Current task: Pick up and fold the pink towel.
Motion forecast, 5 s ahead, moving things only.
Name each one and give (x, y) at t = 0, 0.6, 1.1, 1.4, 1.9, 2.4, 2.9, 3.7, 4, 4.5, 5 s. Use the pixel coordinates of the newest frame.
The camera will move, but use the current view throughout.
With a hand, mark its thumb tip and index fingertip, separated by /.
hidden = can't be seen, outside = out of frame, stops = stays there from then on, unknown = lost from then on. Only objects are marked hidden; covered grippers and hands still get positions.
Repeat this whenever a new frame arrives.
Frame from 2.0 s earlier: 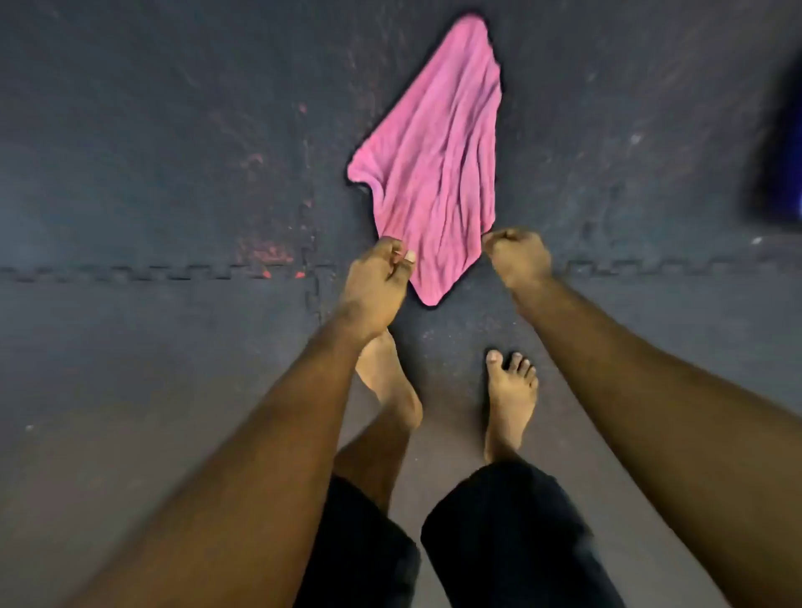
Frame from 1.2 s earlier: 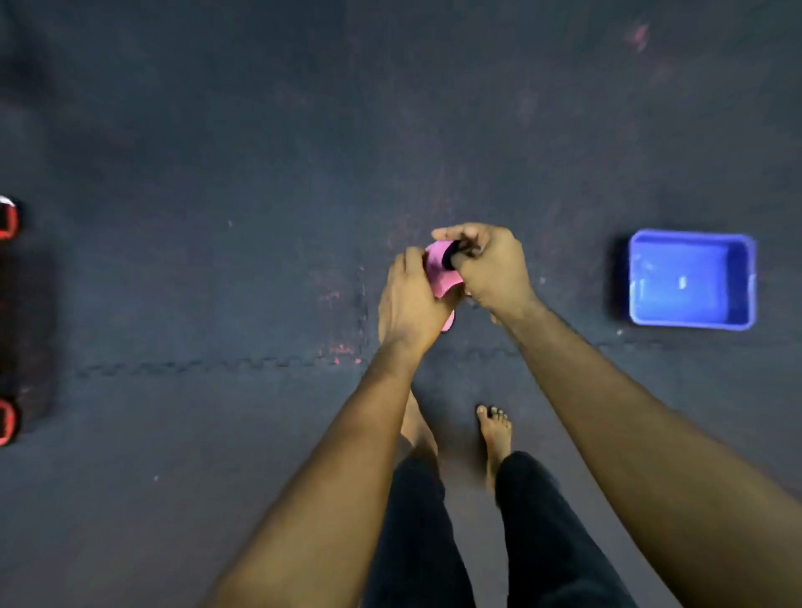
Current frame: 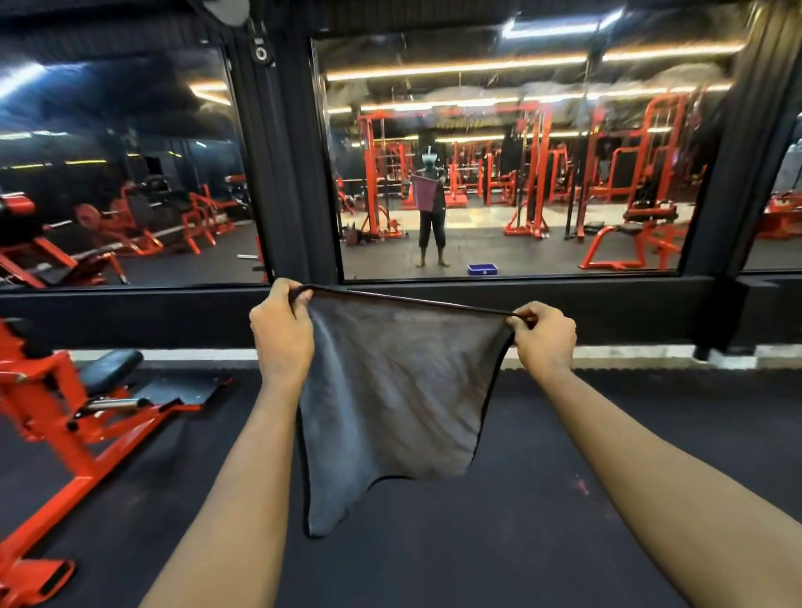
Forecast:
pink and grey towel: (395, 389) (407, 406) (387, 450) (388, 430) (382, 442) (394, 406) (377, 415) (380, 384) (404, 388) (420, 355) (415, 371)
left hand: (303, 291)/(304, 292) (284, 307)/(280, 319) (377, 322)/(372, 347) (364, 336)/(384, 343) (399, 333)/(401, 321) (349, 314)/(341, 317) (359, 292)/(355, 292) (372, 336)/(363, 343) (359, 387)/(356, 391) (308, 326)/(301, 347) (267, 287)/(272, 334)
right hand: (513, 320)/(511, 319) (512, 299)/(509, 303) (393, 326)/(389, 330) (394, 328)/(385, 328) (396, 329)/(397, 331) (455, 317)/(455, 317) (451, 322)/(444, 314) (427, 273)/(421, 282) (470, 249)/(465, 255) (541, 264)/(532, 273) (568, 291)/(564, 310)

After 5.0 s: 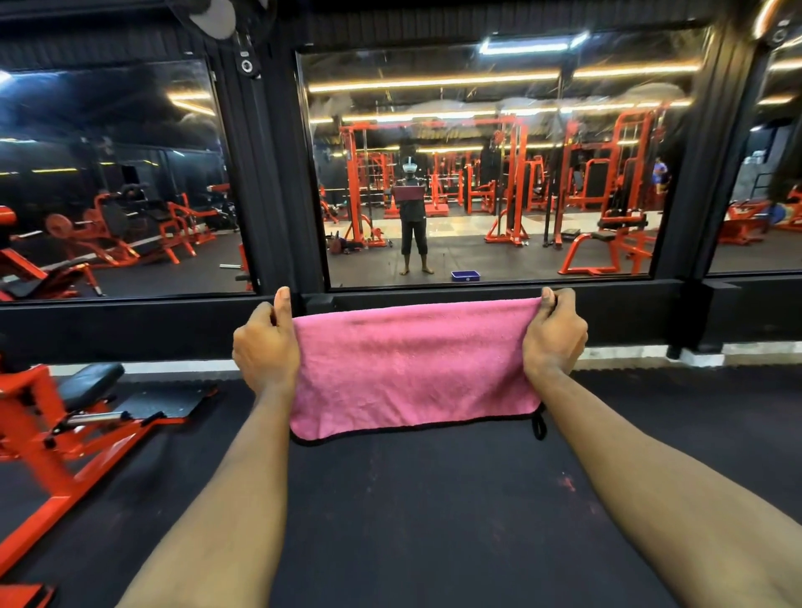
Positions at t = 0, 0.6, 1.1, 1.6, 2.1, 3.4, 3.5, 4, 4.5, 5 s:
pink and grey towel: (416, 366) (427, 388) (407, 383) (404, 391) (440, 370) (405, 348) (398, 350) (338, 367) (263, 368) (196, 321)
left hand: (277, 290)/(281, 335) (347, 343)/(333, 331) (397, 309)/(396, 314) (372, 320)/(391, 303) (380, 391)/(377, 365) (363, 291)/(360, 262) (374, 293)/(380, 262) (307, 352)/(298, 359) (236, 333)/(232, 337) (170, 310)/(165, 309)
right hand: (553, 290)/(550, 307) (490, 310)/(501, 309) (411, 328)/(416, 314) (418, 332)/(420, 319) (478, 320)/(467, 305) (472, 327)/(466, 315) (450, 336)/(444, 316) (344, 327)/(350, 330) (263, 329)/(264, 330) (197, 298)/(193, 299)

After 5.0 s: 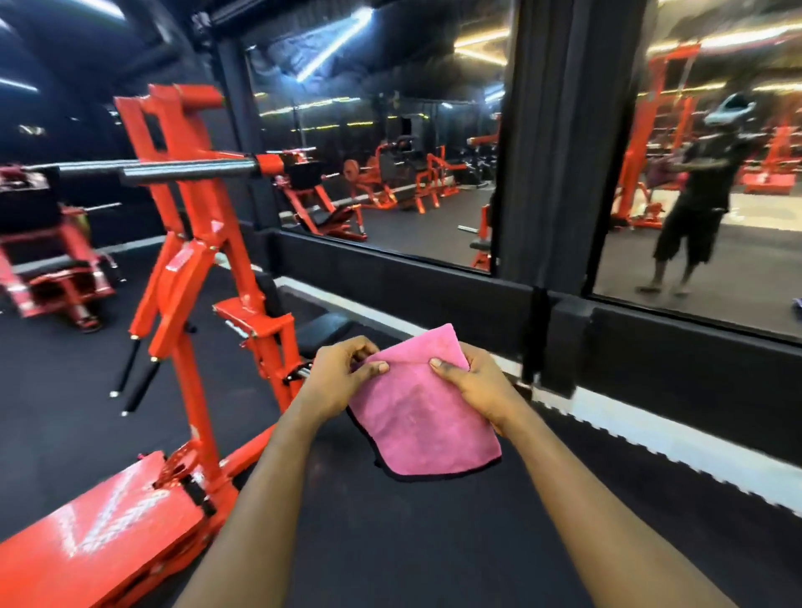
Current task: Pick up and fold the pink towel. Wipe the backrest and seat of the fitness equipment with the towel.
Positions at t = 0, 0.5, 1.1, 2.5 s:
pink and grey towel: (421, 407) (367, 309) (336, 269) (261, 276)
left hand: (388, 369)/(379, 366) (342, 285)/(340, 283) (299, 250)/(299, 249) (250, 245)/(247, 246)
right hand: (433, 361)/(428, 360) (362, 280)/(358, 272) (333, 254)/(330, 256) (255, 267)/(255, 269)

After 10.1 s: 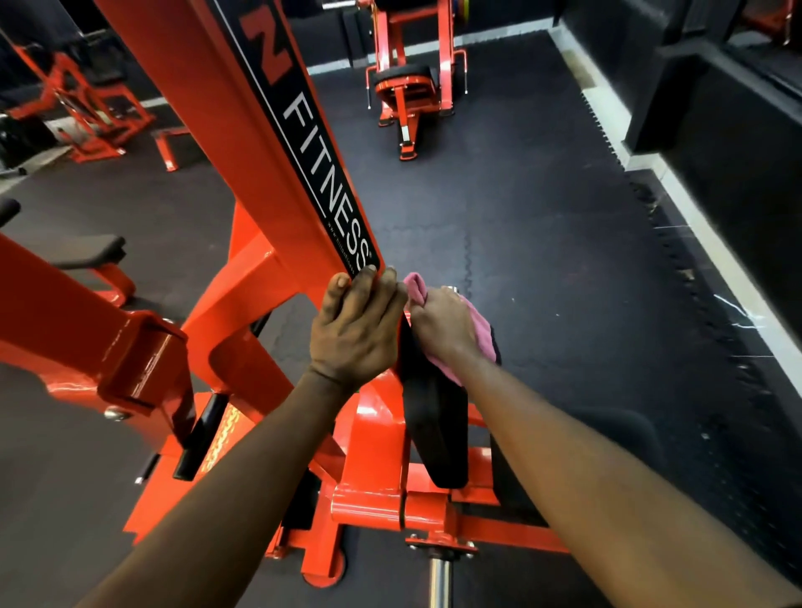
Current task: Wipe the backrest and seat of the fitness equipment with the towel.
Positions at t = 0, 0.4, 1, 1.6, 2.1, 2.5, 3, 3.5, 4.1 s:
pink and grey towel: (470, 332) (454, 373) (480, 463) (462, 299) (459, 289) (456, 313) (494, 308) (473, 331) (460, 322)
left hand: (383, 299)/(391, 278) (383, 305)/(392, 287) (378, 322)/(377, 305) (411, 285)/(385, 264) (400, 300)/(379, 290) (402, 295)/(379, 287) (403, 297)/(381, 289) stops
right hand: (416, 291)/(418, 317) (404, 416)/(409, 363) (501, 416)/(497, 411) (425, 313)/(418, 313) (429, 312)/(420, 299) (443, 300)/(439, 306) (441, 281)/(447, 293) (434, 304)/(433, 310) (432, 294)/(429, 302)

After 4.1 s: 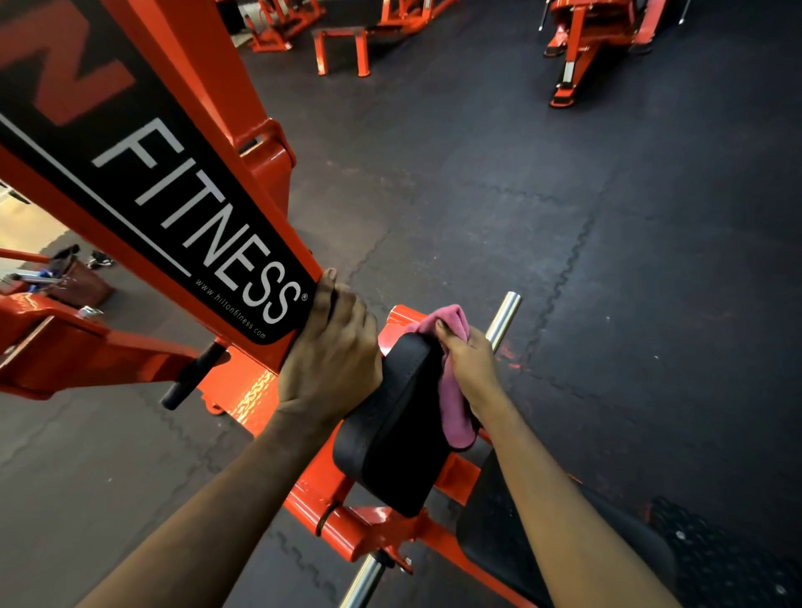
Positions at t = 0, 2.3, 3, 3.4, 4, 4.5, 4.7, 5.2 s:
pink and grey towel: (451, 370) (444, 349) (470, 378) (475, 388) (467, 435) (459, 459) (462, 443) (461, 446)
right hand: (434, 327)/(425, 335) (422, 338)/(409, 337) (462, 377)/(455, 363) (464, 387)/(462, 370) (475, 396)/(466, 400) (472, 408)/(461, 413) stops

